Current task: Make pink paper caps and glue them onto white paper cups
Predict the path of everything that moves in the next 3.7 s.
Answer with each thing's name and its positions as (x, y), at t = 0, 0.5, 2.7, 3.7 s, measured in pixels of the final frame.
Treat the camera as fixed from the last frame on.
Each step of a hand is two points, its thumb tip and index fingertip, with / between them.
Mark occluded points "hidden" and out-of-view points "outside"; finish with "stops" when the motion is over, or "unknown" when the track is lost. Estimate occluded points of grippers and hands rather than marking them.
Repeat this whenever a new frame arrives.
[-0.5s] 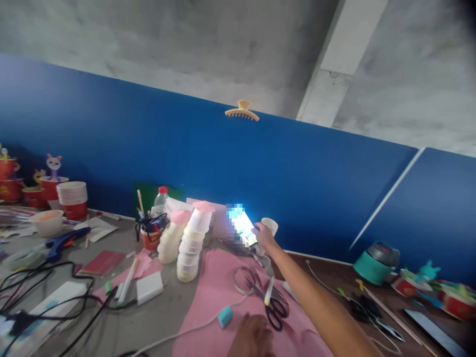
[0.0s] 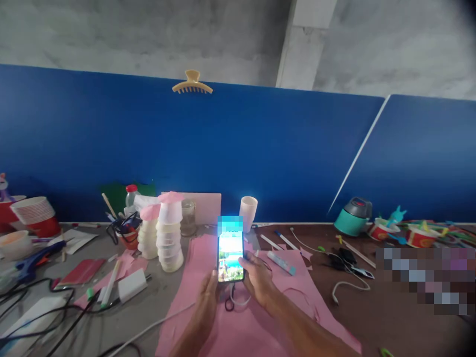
smartphone: (231, 253) (239, 250) (248, 255) (245, 253)

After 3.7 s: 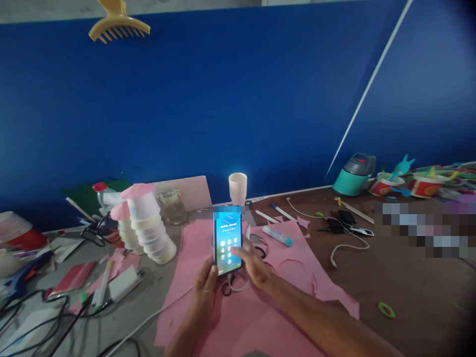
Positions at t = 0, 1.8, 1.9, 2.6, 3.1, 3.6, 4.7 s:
smartphone: (228, 241) (215, 230) (215, 217) (203, 208) (201, 209) (203, 206) (203, 206)
white charging cable: (183, 295) (183, 295) (183, 295) (193, 282) (193, 279) (181, 295) (191, 286)
white pen with yellow band: (248, 232) (248, 232) (248, 232) (248, 232) (248, 232) (248, 245) (247, 239)
left hand: (219, 263)/(222, 256) (210, 264)/(219, 254) (209, 263)/(219, 256) (214, 271)/(229, 264) (217, 271)/(230, 265) (212, 261)/(219, 260) (220, 263)/(225, 262)
right hand: (228, 246)/(225, 238) (229, 217)/(224, 228) (225, 206)/(226, 218) (204, 204)/(205, 199) (207, 198)/(207, 195) (239, 231)/(234, 233) (245, 252)/(241, 242)

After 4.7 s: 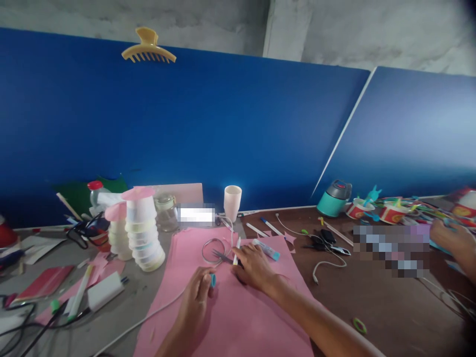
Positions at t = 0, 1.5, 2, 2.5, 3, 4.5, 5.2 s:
small light blue cap: (213, 281) (191, 272) stops
white pen with yellow band: (237, 252) (223, 258) (227, 252) (257, 225) (271, 239) (289, 236) (271, 254)
clear glue tube with blue end: (268, 250) (268, 250) (268, 250) (268, 250) (265, 247) (281, 245) (260, 262)
large pink paper sheet: (227, 300) (227, 300) (227, 300) (227, 300) (227, 300) (225, 306) (215, 302)
left hand: (212, 272)/(216, 272) (213, 285)/(222, 282) (212, 286)/(220, 280) (214, 290)/(224, 283) (220, 294)/(230, 286) (248, 354)/(244, 311) outside/(244, 305)
right hand: (235, 263)/(232, 254) (230, 281)/(220, 271) (236, 274)/(225, 262) (260, 245)/(253, 231) (275, 254)/(266, 241) (289, 255)/(287, 241) (271, 270)/(265, 255)

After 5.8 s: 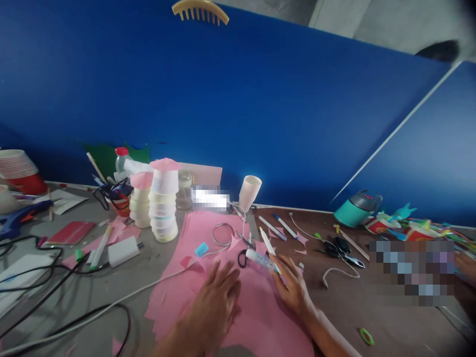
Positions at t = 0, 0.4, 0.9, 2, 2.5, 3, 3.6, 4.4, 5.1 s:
smartphone: (210, 199) (210, 199) (210, 199) (212, 199) (207, 198) (221, 183) (217, 222) (215, 222) (213, 222)
white pen with yellow band: (270, 249) (268, 245) (250, 245) (258, 251) (258, 251) (258, 251) hidden hidden hidden
clear glue tube with blue end: (262, 261) (259, 256) (249, 252) (247, 256) (247, 256) (247, 256) hidden hidden hidden
left hand: (238, 305)/(244, 283) (250, 343)/(252, 294) (251, 345)/(253, 296) (247, 332)/(252, 297) (241, 309)/(253, 298) (245, 309)/(252, 293) (207, 243)/(209, 235) stops
right hand: (275, 270)/(268, 255) (271, 263)/(263, 249) (259, 267)/(253, 251) (229, 206)/(222, 200) (205, 196)/(207, 190) (226, 179)/(226, 179) (227, 217)/(232, 220) (224, 229)/(224, 213) (225, 228)/(222, 213)

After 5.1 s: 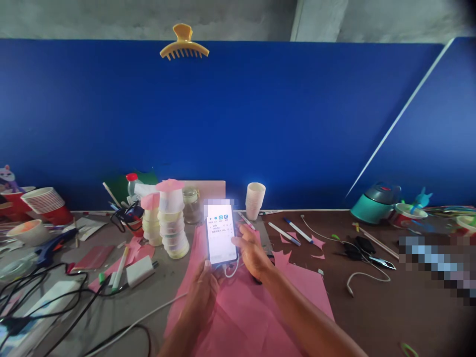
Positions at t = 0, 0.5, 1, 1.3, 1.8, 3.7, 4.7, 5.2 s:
smartphone: (221, 234) (216, 232) (217, 232) (217, 232) (217, 232) (222, 233) (222, 223) (219, 212)
right hand: (231, 240)/(228, 226) (228, 267)/(219, 245) (224, 260)/(220, 241) (224, 259)/(218, 242) (223, 260)/(216, 242) (235, 228)/(234, 234) (232, 216)/(231, 221) unknown

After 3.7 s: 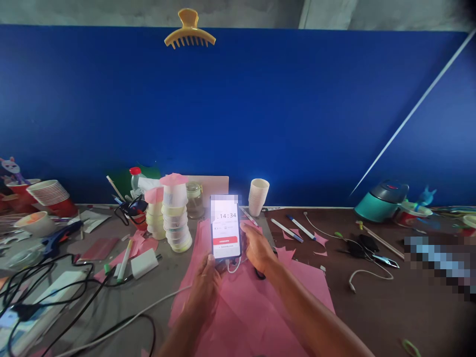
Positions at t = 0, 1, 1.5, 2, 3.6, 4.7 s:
smartphone: (225, 228) (226, 218) (222, 208) (219, 201) hidden (224, 207)
white charging cable: (186, 288) (186, 288) (191, 283) (195, 280) (196, 279) (193, 284)
white pen with yellow band: hidden hidden hidden (247, 246) (247, 246) (266, 246)
right hand: (238, 223)/(237, 229) (236, 211)/(234, 216) unknown

